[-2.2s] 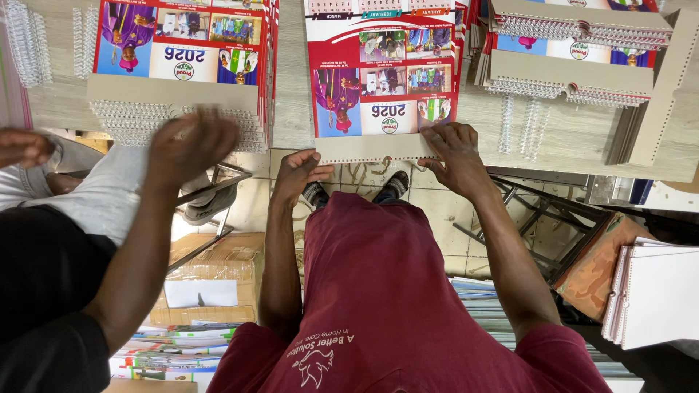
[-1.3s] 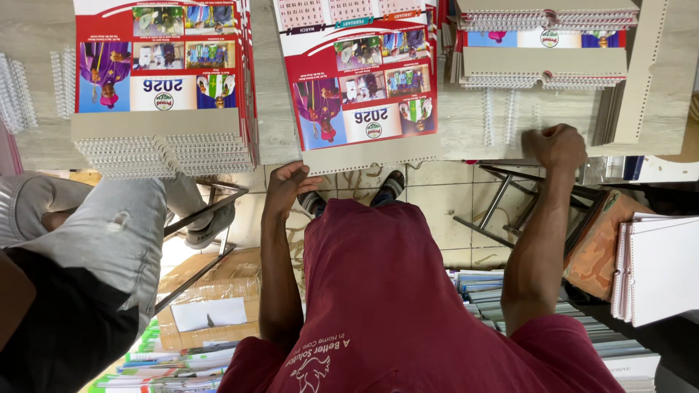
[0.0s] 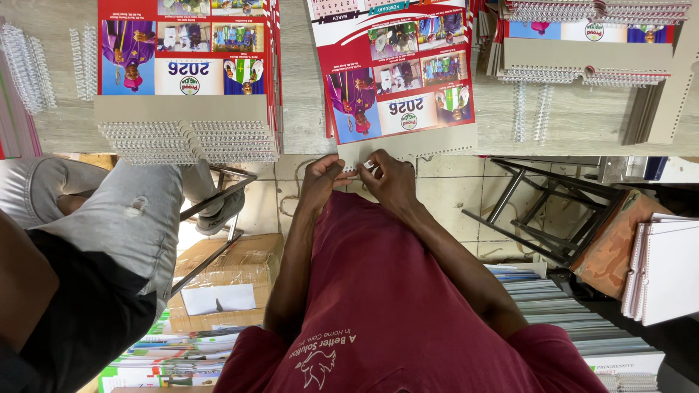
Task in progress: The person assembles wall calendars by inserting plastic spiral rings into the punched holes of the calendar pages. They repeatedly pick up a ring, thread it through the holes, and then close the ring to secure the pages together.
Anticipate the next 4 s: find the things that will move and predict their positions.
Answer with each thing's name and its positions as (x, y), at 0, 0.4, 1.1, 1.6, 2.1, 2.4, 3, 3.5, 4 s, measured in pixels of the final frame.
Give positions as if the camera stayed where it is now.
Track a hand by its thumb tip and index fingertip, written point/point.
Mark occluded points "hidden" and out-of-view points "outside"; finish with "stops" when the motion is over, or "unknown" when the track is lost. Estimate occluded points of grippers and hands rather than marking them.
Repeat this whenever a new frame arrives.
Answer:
white spiral binding ring: (363, 168) (366, 167) (374, 166) (369, 165) (356, 158) (353, 159) (348, 159) (350, 165) (346, 164)
white spiral binding ring: (543, 112) (543, 112) (543, 112) (543, 112) (543, 112) (543, 112) (560, 105) (563, 112) (581, 108)
left hand: (342, 162)/(351, 160) (348, 166)/(350, 162) (362, 164)/(357, 160) (356, 160)/(350, 155) (369, 152)/(372, 156) (367, 152)/(371, 162) (361, 153)/(362, 155) (371, 156)/(371, 158) (372, 155)/(367, 154)
right hand: (359, 166)/(369, 167) (362, 167)/(374, 170) (376, 160)/(386, 169) (398, 150)/(398, 166) (402, 153)/(395, 166) (560, 117)/(561, 113) (556, 119)/(563, 122) (601, 125)/(598, 122) (575, 126)/(585, 122)

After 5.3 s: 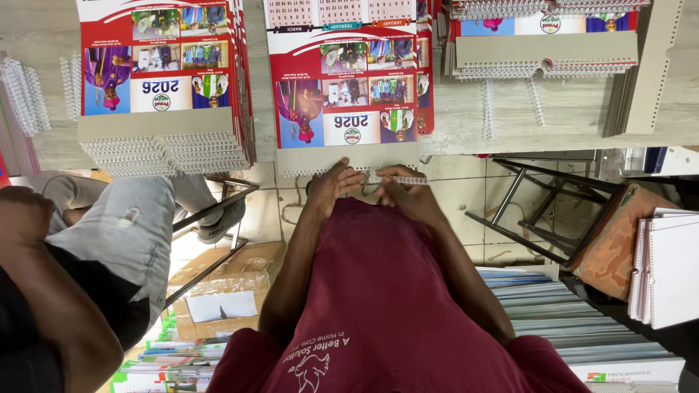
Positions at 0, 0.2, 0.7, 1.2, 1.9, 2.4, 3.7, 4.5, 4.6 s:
2026 wall calendar with cardboard header: (344, 79) (346, 77) (343, 78) (346, 78) (344, 75) (345, 72) outside outside outside
white spiral binding ring: (404, 180) (391, 176) (380, 171) (391, 165) (386, 165) (389, 164) hidden hidden hidden
left hand: (350, 159)/(354, 164) (348, 159)/(354, 164) (352, 161)/(356, 170) (370, 164)/(359, 176) (367, 161)/(357, 173) (309, 158)/(307, 170) outside/(472, 18) (402, 101)/(399, 108) (405, 99)/(402, 101)
right hand: (386, 181)/(377, 176) (372, 175)/(366, 169) (367, 168)/(373, 162) (377, 160)/(374, 169) (409, 148)/(404, 157) (394, 152)/(385, 175) outside (428, 130)/(441, 145) (421, 129)/(432, 143)

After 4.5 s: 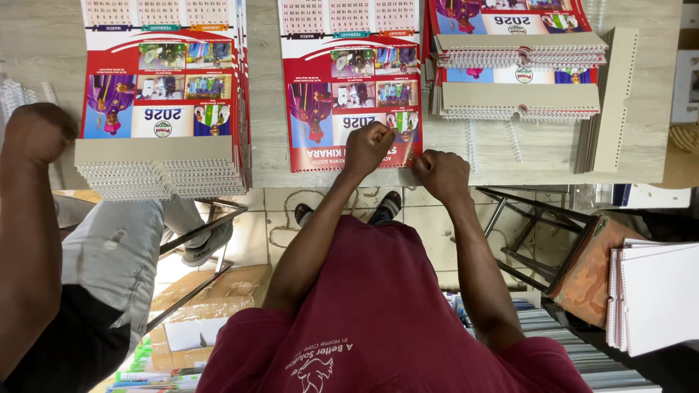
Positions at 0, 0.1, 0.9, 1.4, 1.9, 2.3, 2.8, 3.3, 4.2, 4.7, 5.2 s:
2026 wall calendar pages: (353, 74) (353, 74) (347, 82) (342, 78) (355, 75) (353, 77) (346, 78) (346, 74) (348, 84) (349, 84) (348, 90)
punched cardboard strip: hidden hidden hidden hidden hidden hidden hidden hidden (617, 89) (628, 88) (525, 144)
left hand: (394, 132)/(392, 139) (397, 130)/(394, 132) (407, 115)/(397, 106) (392, 113)/(391, 114) (368, 112)/(366, 92) (340, 110)/(326, 83) (339, 109)/(322, 83) (300, 151)/(305, 164) (305, 171)/(310, 173) stops
right hand: (418, 160)/(430, 174) (412, 159)/(423, 172) (398, 167)/(407, 172) (405, 168)/(423, 176) (396, 189)/(406, 143) (351, 199)/(351, 166) (316, 213)/(319, 169) (327, 204)/(334, 159) (598, 142)/(611, 160) (612, 127)/(625, 150) (521, 156)/(522, 155)

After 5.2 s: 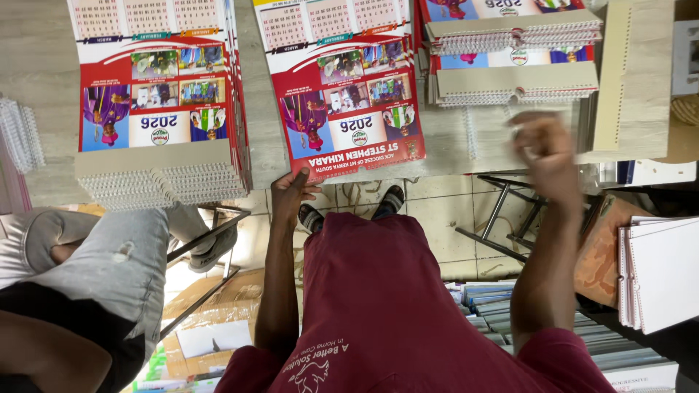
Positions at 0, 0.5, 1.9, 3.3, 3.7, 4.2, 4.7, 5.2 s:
punched cardboard strip: (524, 122) (359, 159) (360, 164) (360, 161) (361, 158) stops
white spiral binding ring: (514, 124) (514, 124) hidden (454, 166) (335, 184) (321, 180) (326, 174) (328, 174)
left hand: (307, 168)/(314, 173) (298, 170)/(304, 175) (297, 173)/(300, 171) (295, 171)/(301, 171) (296, 171)/(304, 172) (302, 175)/(306, 170) stops
right hand: (521, 135)/(522, 134) (396, 168)/(393, 143) (550, 125)/(546, 131) (466, 154)/(454, 165) (318, 185)/(318, 183) (308, 180)/(313, 177) (327, 174)/(333, 180) (329, 169)/(335, 177)

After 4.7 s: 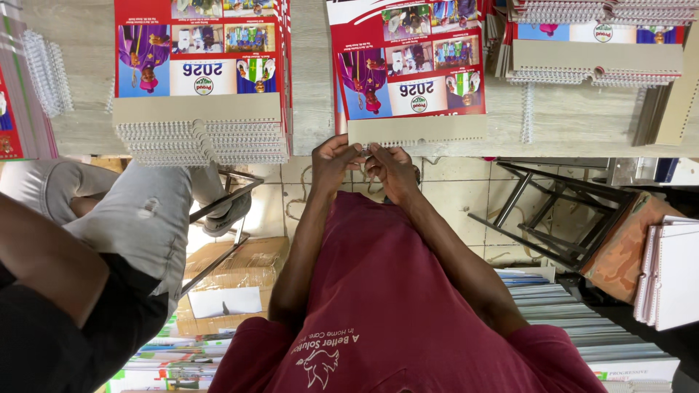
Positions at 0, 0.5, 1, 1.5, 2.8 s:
punched cardboard strip: (416, 130) (416, 130) (411, 129) (410, 127) (396, 138)
white spiral binding ring: (377, 146) (378, 147) (373, 147) (372, 144) (356, 148)
left hand: (360, 146)/(356, 139) (361, 145)/(357, 140) (357, 144)/(356, 143) (355, 137)/(350, 136) (390, 140)/(365, 157)
right hand: (373, 147)/(378, 153) (377, 142)/(381, 150) (389, 141)/(390, 149) (402, 134)/(401, 152) (578, 132)/(576, 136)

